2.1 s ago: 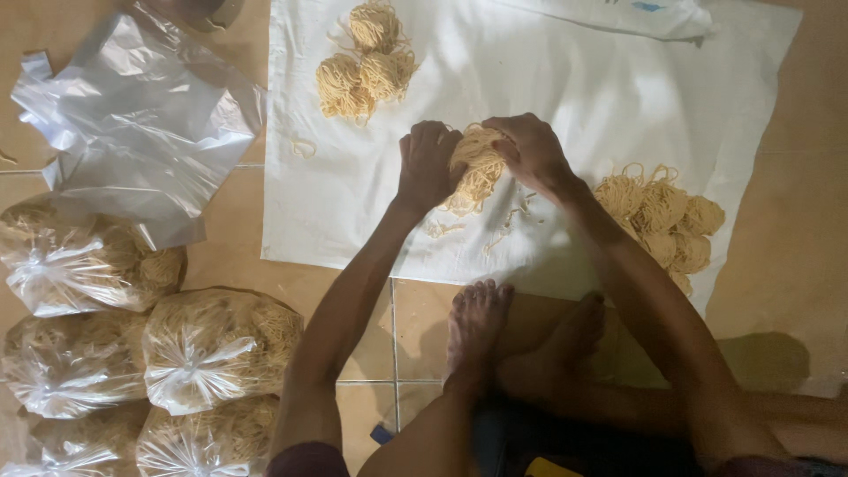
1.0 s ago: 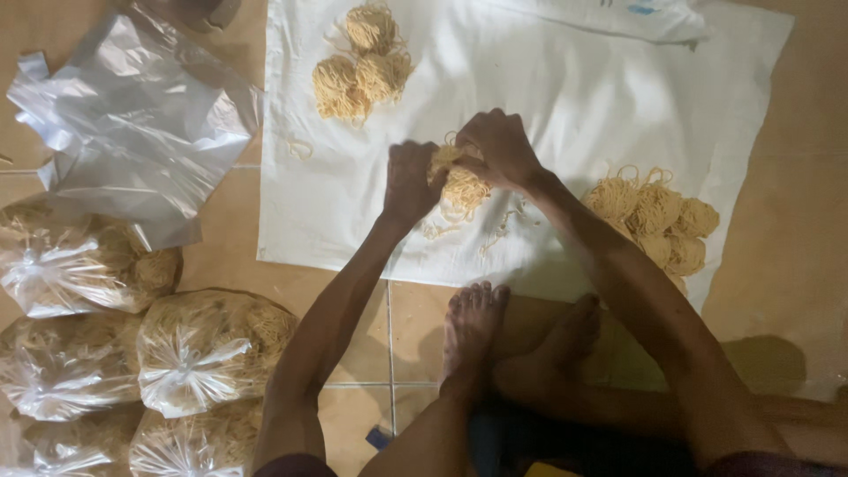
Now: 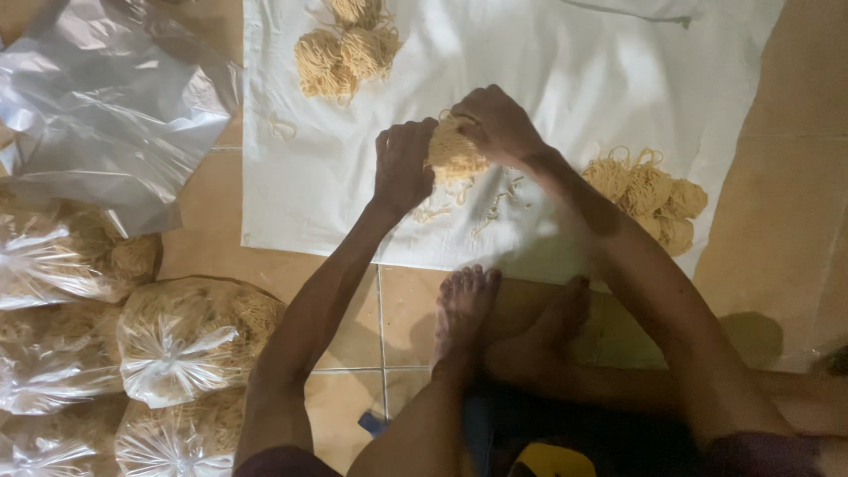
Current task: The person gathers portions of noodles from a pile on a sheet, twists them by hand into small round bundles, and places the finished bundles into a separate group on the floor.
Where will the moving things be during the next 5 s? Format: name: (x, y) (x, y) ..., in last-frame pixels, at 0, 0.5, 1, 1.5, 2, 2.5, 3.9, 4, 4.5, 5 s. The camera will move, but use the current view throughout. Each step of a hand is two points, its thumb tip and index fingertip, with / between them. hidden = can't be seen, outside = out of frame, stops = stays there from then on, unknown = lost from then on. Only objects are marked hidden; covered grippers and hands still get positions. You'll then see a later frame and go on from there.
yellow noodle bundle: (453, 148) (459, 146) (445, 154) (450, 145) (458, 152) (464, 137) (445, 165) (445, 164) (431, 142) (443, 163)
left hand: (439, 174)/(441, 123) (463, 194)/(434, 124) (448, 185)/(441, 137) (446, 203)/(430, 133) (468, 190)/(461, 127) (482, 145)/(479, 96) (435, 98)/(438, 91) (445, 97)/(459, 100) (457, 122)/(443, 97) (474, 143)/(455, 91)
right hand: (455, 139)/(452, 122) (469, 172)/(463, 117) (460, 178)/(443, 138) (490, 172)/(471, 123) (492, 163)/(466, 142) (471, 145)/(465, 120) (456, 151)/(441, 132) (454, 144)/(441, 126) (454, 167)/(454, 115) (458, 173)/(431, 116)

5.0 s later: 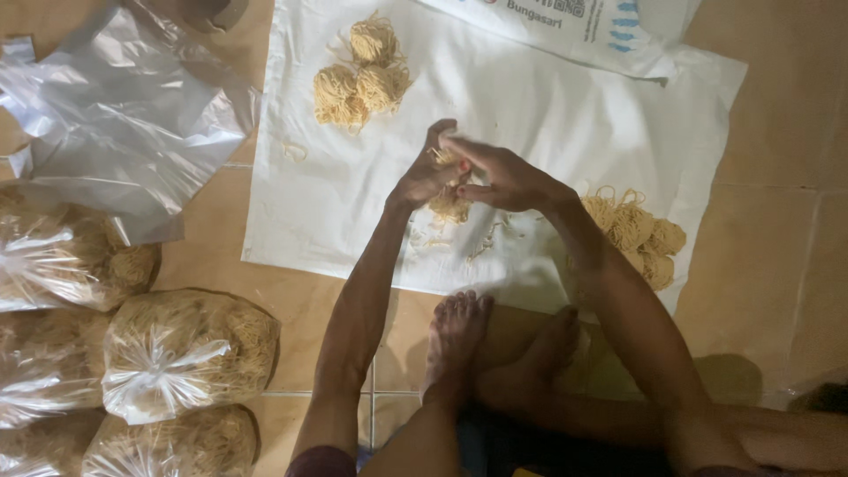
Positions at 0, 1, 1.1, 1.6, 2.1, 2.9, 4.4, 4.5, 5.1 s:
yellow noodle bundle: (448, 188) (450, 208) (452, 203) (447, 213) (449, 210) (438, 219) (442, 220) (442, 220) (453, 219)
left hand: (478, 172)/(462, 124) (472, 191)/(458, 142) (465, 182)/(451, 138) (463, 190)/(465, 149) (463, 192)/(464, 152) (465, 201)/(465, 163) (465, 222)/(463, 174) stops
right hand: (461, 198)/(439, 145) (445, 206)/(439, 177) (438, 202)/(439, 179) (432, 210)/(443, 194) (438, 206)/(443, 189) (447, 221)/(436, 187) (443, 242)/(437, 197) (439, 241)/(436, 196) (441, 242)/(437, 207)

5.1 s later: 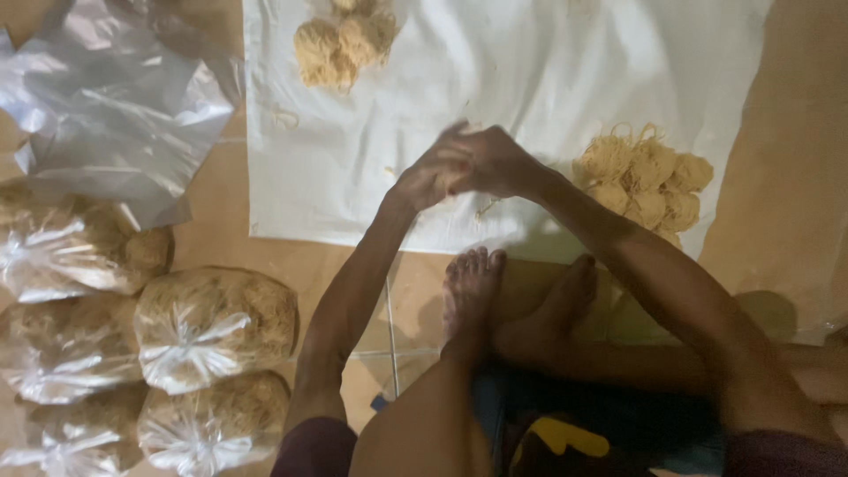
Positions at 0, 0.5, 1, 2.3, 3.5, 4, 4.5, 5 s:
yellow noodle bundle: (453, 175) (463, 169) (473, 158) (576, 223) stops
yellow noodle bundle: hidden hidden hidden hidden hidden (448, 89) (451, 104) (451, 117)
left hand: (467, 174)/(466, 129) (473, 172)/(475, 126) (473, 156)/(476, 136) (531, 190)/(537, 185) (463, 190)/(466, 191) (454, 185)/(456, 182) (406, 148)/(399, 136) (454, 156)/(428, 110)
right hand: (442, 200)/(435, 165) (448, 195)/(453, 167) (463, 150)/(460, 138) (565, 212)/(575, 214) unknown

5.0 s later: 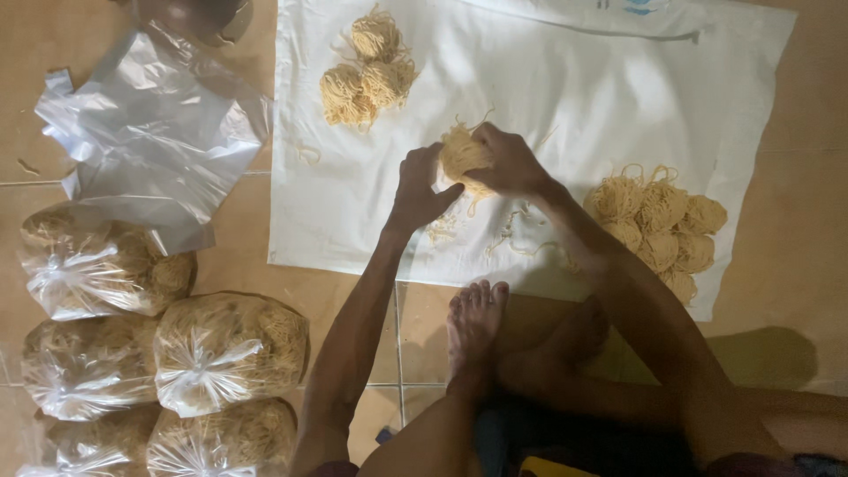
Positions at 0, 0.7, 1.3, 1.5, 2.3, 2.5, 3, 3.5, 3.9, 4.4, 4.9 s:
yellow noodle bundle: (464, 156) (468, 161) (469, 159) (465, 162) (461, 169) (461, 171) (466, 176) (466, 178) (476, 171) (481, 175) (484, 156)
left hand: (466, 193)/(442, 150) (464, 187)/(452, 131) (460, 186)/(453, 150) (439, 185)/(445, 143) (446, 193)/(448, 154) (436, 195)/(451, 160) (447, 197)/(460, 161) (451, 203)/(454, 168) (458, 204)/(462, 162) (497, 217)/(475, 146) (496, 170)/(496, 127)
right hand: (465, 181)/(470, 149) (490, 173)/(475, 142) (486, 171)/(479, 139) (493, 158)/(476, 140) (476, 193)/(458, 156) (482, 187)/(472, 154) (485, 194)/(480, 162) (485, 170)/(473, 161) (502, 192)/(488, 154) (506, 179)/(483, 150) (488, 166)/(481, 142)

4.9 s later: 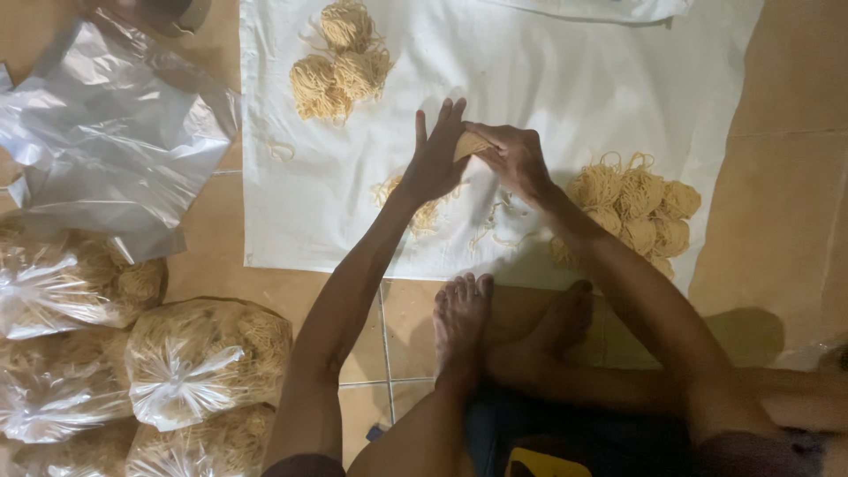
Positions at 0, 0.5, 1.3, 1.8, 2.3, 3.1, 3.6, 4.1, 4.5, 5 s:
yellow noodle bundle: (464, 148) (411, 146) (434, 183) (418, 173) (432, 186) (431, 201) (437, 194) (431, 190) (443, 202) (437, 192)
left hand: (477, 162)/(475, 118) (437, 135)/(418, 106) (398, 126)/(433, 107) (434, 143)/(427, 113) (439, 158)/(422, 120) (444, 174)/(442, 123) (445, 167)/(430, 121) (439, 164)/(429, 128) (452, 184)/(458, 141) (447, 185)/(449, 145)
right hand: (468, 158)/(461, 134) (427, 162)/(426, 140) (435, 178)/(431, 166) (433, 165)/(425, 118) (436, 183)/(405, 140) (426, 185)/(417, 165) (427, 189)/(414, 159) (423, 203)/(417, 162) (433, 206)/(423, 178) (435, 214)/(423, 176)

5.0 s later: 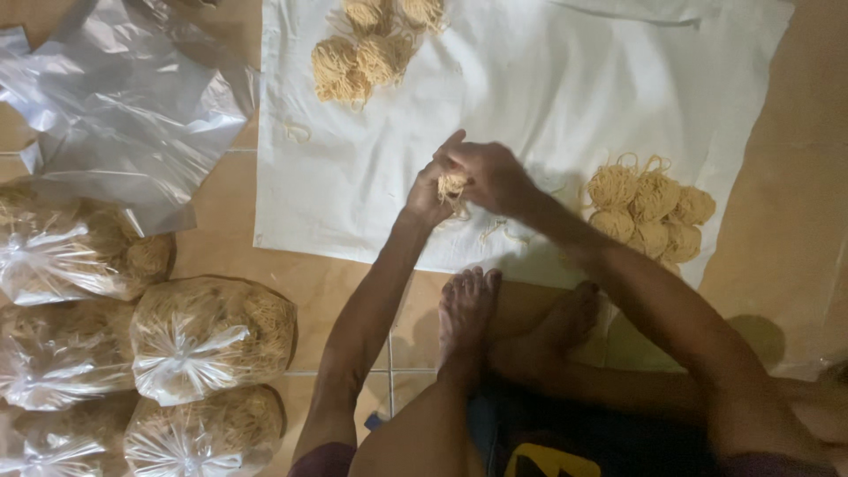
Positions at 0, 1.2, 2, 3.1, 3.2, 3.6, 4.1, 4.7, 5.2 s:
yellow noodle bundle: (452, 186) (466, 205) (456, 200) (575, 207) stops
yellow noodle bundle: hidden hidden hidden hidden hidden hidden outside (468, 123) (450, 130)
left hand: (463, 179)/(466, 140) (482, 197)/(479, 150) (414, 180)/(460, 155) (656, 382)/(685, 397) (587, 350)/(607, 337) (488, 316)/(493, 280) (532, 371)/(566, 344) (421, 173)/(408, 165) (442, 166)/(421, 139)
right hand: (449, 207)/(440, 168) (459, 226)/(454, 179) (428, 201)/(441, 167) (609, 180)/(655, 176) (674, 139)/(702, 134) outside outside (499, 112)/(507, 85) (465, 143)/(464, 88)

